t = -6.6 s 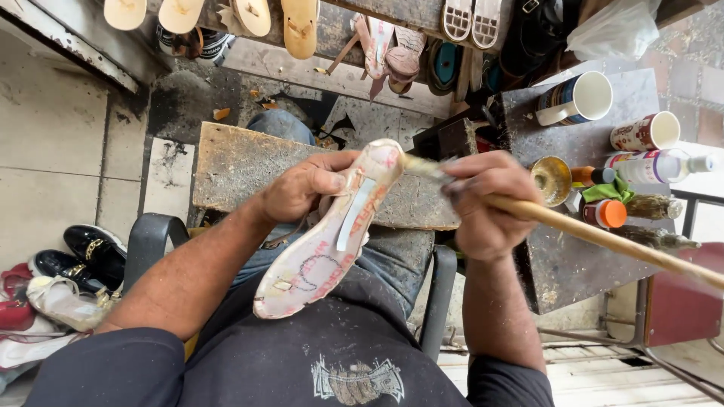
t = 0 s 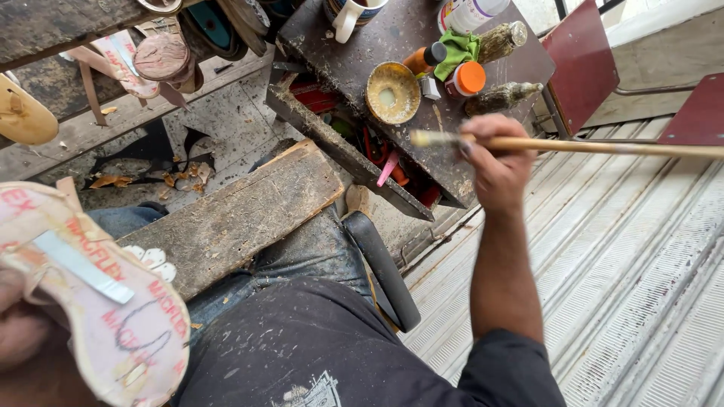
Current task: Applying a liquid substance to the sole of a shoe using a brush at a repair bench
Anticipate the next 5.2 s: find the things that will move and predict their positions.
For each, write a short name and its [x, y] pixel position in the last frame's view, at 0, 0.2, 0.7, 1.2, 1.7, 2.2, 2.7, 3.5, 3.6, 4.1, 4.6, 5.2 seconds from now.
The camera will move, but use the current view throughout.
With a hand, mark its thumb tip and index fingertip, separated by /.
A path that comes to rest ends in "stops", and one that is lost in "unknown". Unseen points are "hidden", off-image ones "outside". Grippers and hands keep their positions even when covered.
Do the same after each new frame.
pink sandal: hidden [107, 288] [114, 277] [197, 259] [231, 278] [232, 283] [213, 290] [193, 228] [196, 234] [202, 243] [216, 276] [226, 291]
long wooden-handled brush: [571, 146] [517, 116] [522, 81] [453, 147] [345, 187] [342, 162] [349, 178] [336, 150] [332, 138] [328, 153] [340, 171] [340, 151]
right hand: [463, 142]/[478, 135] [426, 103]/[436, 100] [430, 91]/[443, 81] [429, 135]/[415, 117] [238, 227]/[249, 211] [232, 186]/[244, 176] [253, 228]/[268, 226] [246, 198]/[260, 183] [249, 183]/[264, 174] [244, 198]/[260, 185] [237, 197]/[259, 190] [231, 183]/[251, 176]

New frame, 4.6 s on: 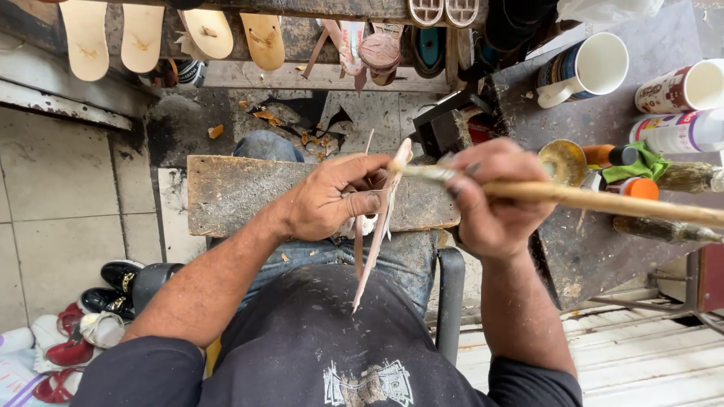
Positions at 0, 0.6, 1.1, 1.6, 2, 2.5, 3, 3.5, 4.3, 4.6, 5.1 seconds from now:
pink sandal: [380, 220] [367, 237] [356, 224] [347, 238] [343, 245] [359, 236] [363, 245] stops
long wooden-handled brush: [566, 196] [565, 181] [563, 179] outside [711, 199] [616, 236] [502, 190] [517, 194] [539, 177] [520, 206] [549, 186]
left hand: [380, 192]/[401, 154] [376, 191]/[396, 163] [354, 178]/[387, 156] [338, 190]/[358, 181] [326, 211]/[356, 180] [346, 205]/[368, 177] [356, 214]/[377, 189] [360, 218]/[381, 193] [356, 220]/[378, 192] [347, 217]/[371, 189] [346, 223]/[371, 198]
right hand: [457, 171]/[477, 175] [448, 159]/[468, 162] [441, 184]/[457, 192] [592, 176]/[605, 175] [590, 164]/[602, 168] [601, 198]/[593, 210] [393, 206]/[410, 204] [412, 185]/[434, 182] [432, 183]/[452, 184] [407, 233]/[425, 235] [442, 199]/[468, 198]

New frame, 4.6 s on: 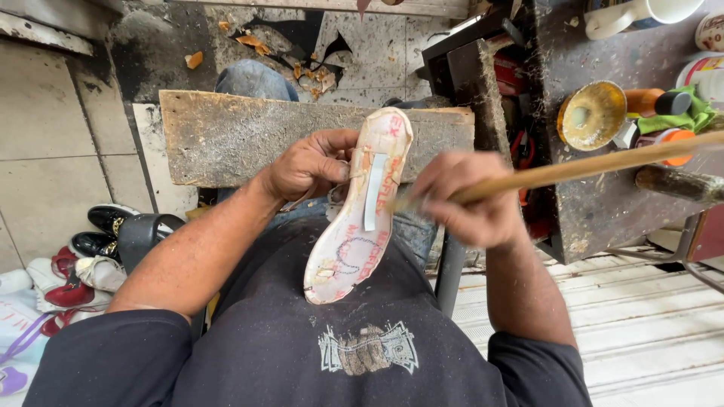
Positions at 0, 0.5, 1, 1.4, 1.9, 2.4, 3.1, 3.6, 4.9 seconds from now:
pink sandal: [364, 207] [368, 210] [381, 220] [383, 222] [373, 208] [364, 208] [360, 203] [357, 206] [359, 184]
long wooden-handled brush: [566, 171] [612, 149] [633, 149] [638, 123] [529, 149] [536, 187] [573, 169] [542, 260] outside
left hand: [351, 174]/[380, 140] [352, 182]/[381, 153] [366, 192]/[397, 162] [374, 193]/[401, 165] [370, 177]/[392, 144] [358, 177]/[378, 146] [349, 168]/[370, 138] [349, 172]/[370, 142] [370, 149]/[383, 135]
right hand: [424, 196]/[445, 199] [471, 159]/[504, 159] [485, 132]/[522, 139] [485, 121]/[522, 123] [406, 176]/[430, 169] [407, 182]/[424, 180] [466, 190]/[478, 189] [387, 191]/[396, 194] [620, 117]/[627, 121]

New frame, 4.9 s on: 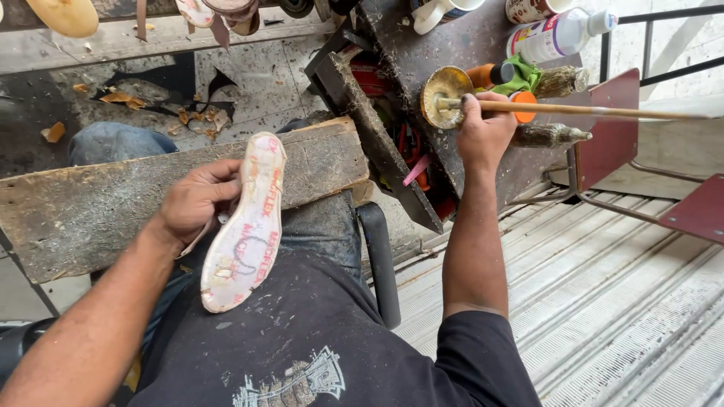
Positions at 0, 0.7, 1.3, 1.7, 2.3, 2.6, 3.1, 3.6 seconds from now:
pink sandal: [249, 223] [261, 214] [255, 213] [239, 211] [237, 216] [233, 212] stops
long wooden-handled brush: [571, 110] [388, 172] [389, 233] [378, 213] [374, 121] [356, 117] [360, 183] [365, 152]
left hand: [249, 185]/[259, 168] [246, 182]/[239, 163] [257, 257]/[248, 229] [230, 253]/[229, 228] [230, 260]/[232, 233] [229, 258]/[233, 230] [236, 255]/[240, 230] [233, 255]/[237, 221]
right hand: [468, 94]/[475, 96] [294, 194]/[307, 192] [290, 210]/[299, 214] [279, 194]/[286, 199] [258, 145]/[269, 139] [266, 168]/[280, 157] [250, 204]/[265, 201] [269, 174]/[276, 172]

